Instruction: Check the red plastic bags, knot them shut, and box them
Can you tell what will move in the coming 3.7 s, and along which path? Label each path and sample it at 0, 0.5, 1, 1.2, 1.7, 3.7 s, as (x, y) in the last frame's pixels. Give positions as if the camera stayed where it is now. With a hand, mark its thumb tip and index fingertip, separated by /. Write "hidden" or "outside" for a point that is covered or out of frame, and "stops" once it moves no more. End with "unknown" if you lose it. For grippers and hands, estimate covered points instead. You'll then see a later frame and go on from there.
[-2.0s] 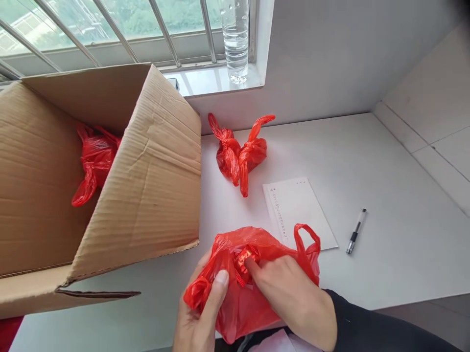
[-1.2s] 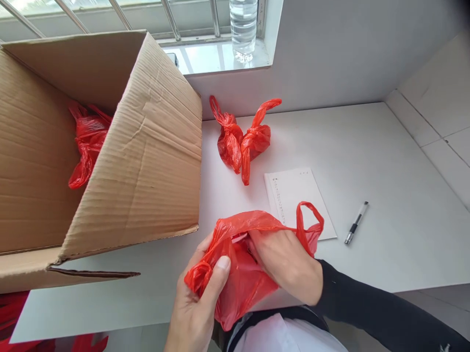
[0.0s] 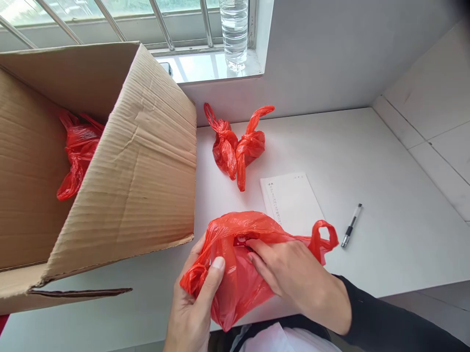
red snack packets: (243, 242) (243, 240) (242, 238) (242, 237) (243, 247) (259, 267)
left hand: (221, 254)/(210, 228) (227, 257)/(211, 227) (223, 253)/(206, 228) (226, 253)/(209, 227) (228, 256)/(217, 229) (229, 265)/(215, 232)

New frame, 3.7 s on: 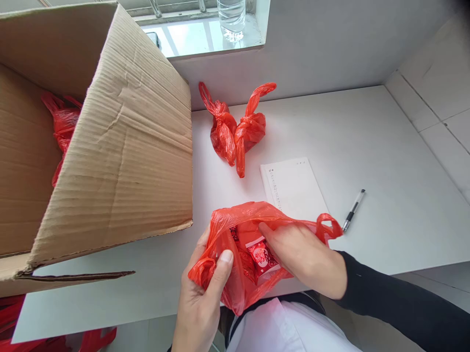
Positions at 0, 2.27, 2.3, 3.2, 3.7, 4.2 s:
red snack packets: (257, 252) (246, 243) (248, 243) (248, 234) stops
right hand: (276, 243)/(270, 246) (268, 249)/(253, 247) (268, 249)/(253, 247) (276, 237)/(263, 238) (273, 245)/(267, 248) (271, 236)/(264, 239)

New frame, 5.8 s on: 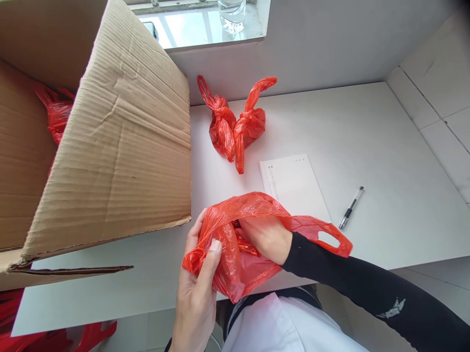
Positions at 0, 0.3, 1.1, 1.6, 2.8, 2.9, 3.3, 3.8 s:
red snack packets: hidden hidden (245, 225) hidden (246, 240) (249, 239) (251, 235) (247, 243)
left hand: (216, 237)/(201, 213) (216, 238)/(200, 214) (218, 239)/(201, 214) (217, 239)/(201, 214) (216, 240)/(201, 214) (216, 239)/(202, 214) (218, 241)/(205, 215) (220, 246)/(218, 223)

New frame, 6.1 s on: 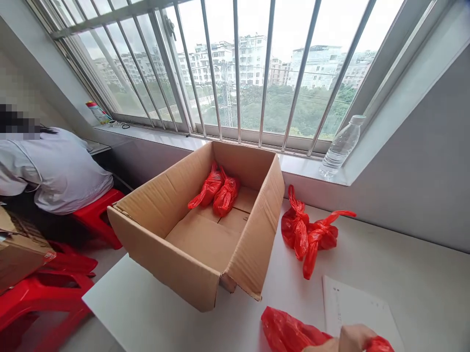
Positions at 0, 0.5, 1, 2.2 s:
red plastic bag of snacks: hidden (319, 316) (332, 322) (325, 344)

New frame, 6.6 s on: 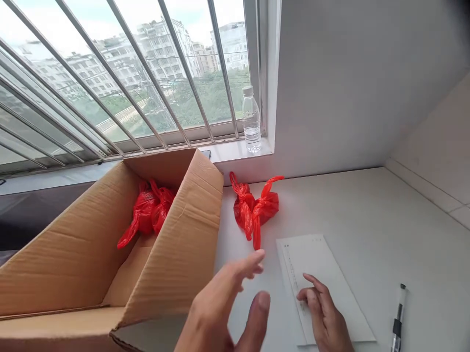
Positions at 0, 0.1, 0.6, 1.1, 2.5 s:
knotted red plastic bag: (265, 207) (265, 207) (267, 229) (273, 290) (283, 330)
knotted red plastic bag: (244, 209) (244, 209) (247, 223) (244, 277) (243, 284)
right hand: (311, 292)/(304, 279) (311, 293)/(302, 279) (311, 291)/(298, 277) (315, 303)/(303, 288) (310, 347)/(305, 347)

